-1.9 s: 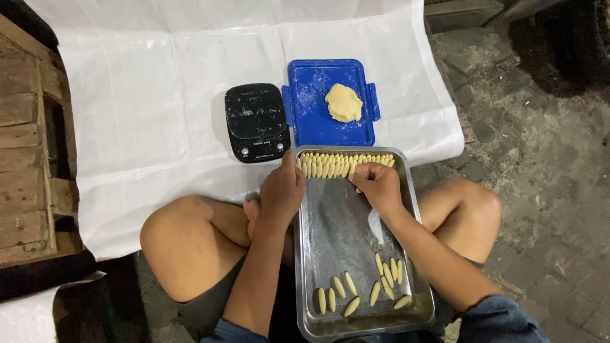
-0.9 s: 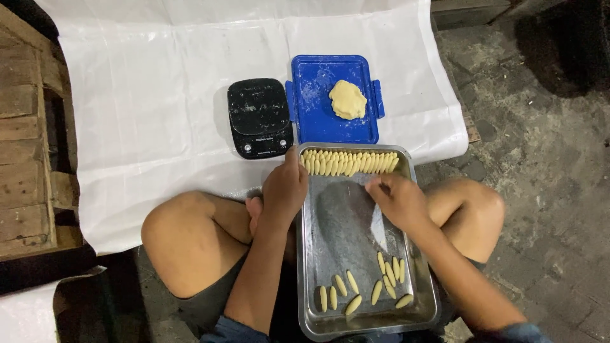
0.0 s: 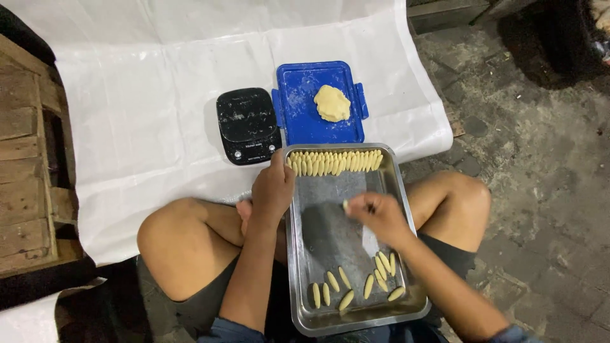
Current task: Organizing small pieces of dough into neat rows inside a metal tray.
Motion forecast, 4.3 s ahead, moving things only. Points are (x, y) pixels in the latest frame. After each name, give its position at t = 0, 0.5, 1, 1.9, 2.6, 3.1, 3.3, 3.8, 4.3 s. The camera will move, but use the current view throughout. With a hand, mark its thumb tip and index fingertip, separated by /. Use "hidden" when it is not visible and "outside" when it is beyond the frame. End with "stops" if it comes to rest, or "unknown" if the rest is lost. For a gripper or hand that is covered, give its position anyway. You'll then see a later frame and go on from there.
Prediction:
small oblong dough piece: (346, 206) (345, 169) (344, 170) hidden hidden hidden hidden hidden hidden
small oblong dough piece: (385, 261) (385, 261) (385, 261) (385, 261) (372, 240) (362, 225) (353, 212) (351, 190) (350, 166)
left hand: (285, 166)/(282, 153) (284, 167)/(281, 153) (284, 168)/(280, 154) (361, 239)/(362, 235) (371, 265)/(369, 268) (359, 230)/(359, 226) (355, 215)/(350, 212) (327, 195)/(300, 169) (286, 196)/(282, 183)
right hand: (346, 212)/(348, 213) (346, 170)/(348, 170) (343, 171)/(349, 168) (412, 208)/(404, 194) (403, 218)/(404, 203) (381, 231)/(378, 216) (365, 231)/(360, 215) (355, 193)/(355, 195) (352, 166)/(355, 165)

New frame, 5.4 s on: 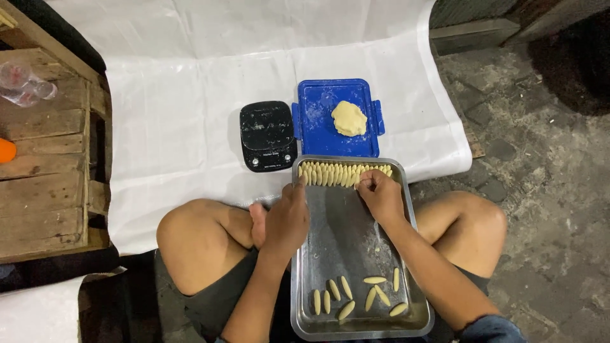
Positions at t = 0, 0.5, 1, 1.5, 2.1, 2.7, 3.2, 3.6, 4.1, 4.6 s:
small oblong dough piece: (375, 280) (375, 280) (375, 280) (375, 279) (375, 280) (364, 178) (361, 181) (361, 178) hidden hidden
small oblong dough piece: (346, 287) (346, 287) (346, 287) (346, 287) (346, 287) (346, 287) (346, 287) (346, 287) (349, 281) (381, 190)
right hand: (362, 186)/(362, 182) (362, 185)/(362, 183) (364, 265)/(369, 239) (375, 278)/(377, 271) (381, 287)/(376, 281) (366, 181)/(369, 180) (360, 186)/(365, 181) (362, 181)/(366, 180) (346, 286)/(358, 282) (382, 193)/(383, 191)

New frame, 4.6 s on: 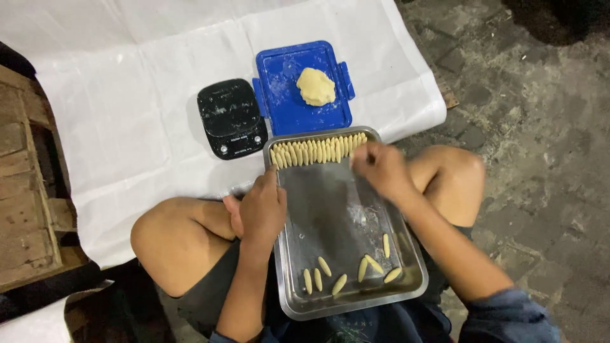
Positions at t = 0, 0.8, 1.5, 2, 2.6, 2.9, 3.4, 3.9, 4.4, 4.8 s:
small oblong dough piece: (354, 160) (345, 149) hidden hidden hidden hidden hidden hidden hidden hidden
small oblong dough piece: (324, 266) (324, 266) (322, 266) (324, 262) (322, 253) (335, 210) (356, 145) (351, 150) (350, 154) hidden
right hand: (355, 163)/(356, 160) (348, 155)/(348, 153) (328, 270)/(337, 262) (330, 256)/(332, 255) (327, 260)/(326, 246) (325, 251)/(316, 243) (357, 148)/(359, 149) (352, 156)/(355, 149) (350, 155)/(352, 148) (321, 222)/(322, 217)

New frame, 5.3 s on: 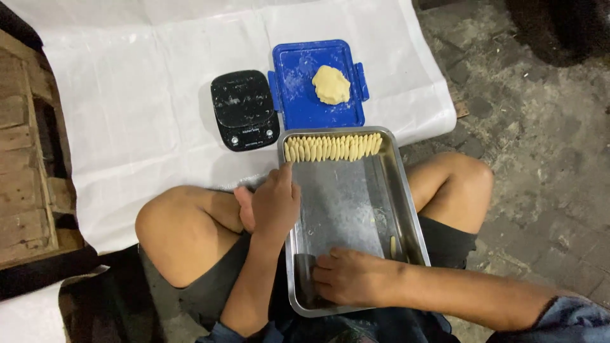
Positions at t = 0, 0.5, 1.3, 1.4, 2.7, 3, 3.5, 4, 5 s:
pair of oblong dough pieces: (316, 277) (334, 262) (368, 150) (368, 149) hidden hidden hidden hidden hidden
small oblong dough piece: (393, 247) (393, 247) (393, 247) (393, 247) hidden hidden (382, 241) (373, 168) (373, 154)
right hand: (335, 287)/(330, 284) (340, 269)/(344, 269) (370, 152)/(376, 156) (369, 151)/(374, 153) (382, 247)/(379, 246) (397, 246)/(390, 242) (400, 252)/(397, 250) (375, 173)/(380, 170) (380, 156)/(384, 157)

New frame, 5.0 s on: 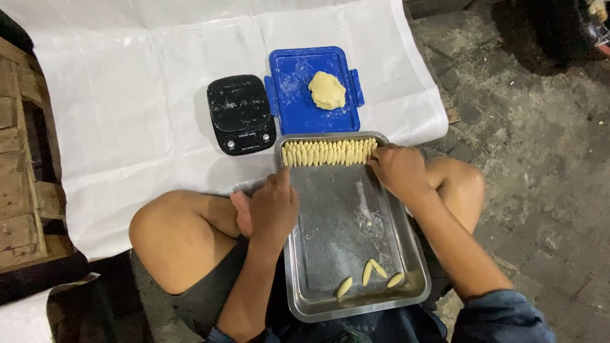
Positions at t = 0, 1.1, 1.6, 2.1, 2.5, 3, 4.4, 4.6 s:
small oblong dough piece: (367, 272) (359, 226) (379, 150) (374, 155) (373, 157) hidden hidden hidden
small oblong dough piece: (378, 269) (378, 269) (378, 269) (378, 269) (378, 269) (378, 269) (379, 152) (379, 152)
right hand: (377, 161)/(380, 161) (366, 232)/(359, 224) (381, 153)/(385, 150) (372, 153)/(381, 154) (373, 154)/(380, 155) (382, 227)/(387, 236) (386, 147)/(389, 147) (388, 148)/(392, 148)

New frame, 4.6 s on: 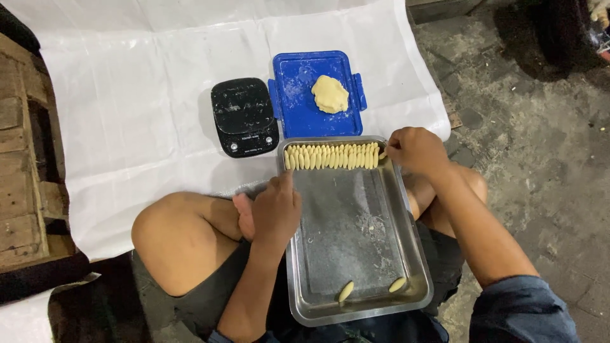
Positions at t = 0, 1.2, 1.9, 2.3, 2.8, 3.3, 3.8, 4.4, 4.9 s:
small oblong dough piece: (396, 285) (396, 285) (396, 285) (396, 285) (397, 291) (392, 288) (312, 176) (289, 168) (289, 169)
right hand: (392, 151)/(395, 151) (383, 167)/(388, 155) (380, 173)/(383, 165) (395, 272)/(373, 258) (399, 290)/(390, 282) (400, 296)/(399, 292) (313, 176)/(318, 182) (291, 172)/(294, 167) (291, 173)/(293, 169)

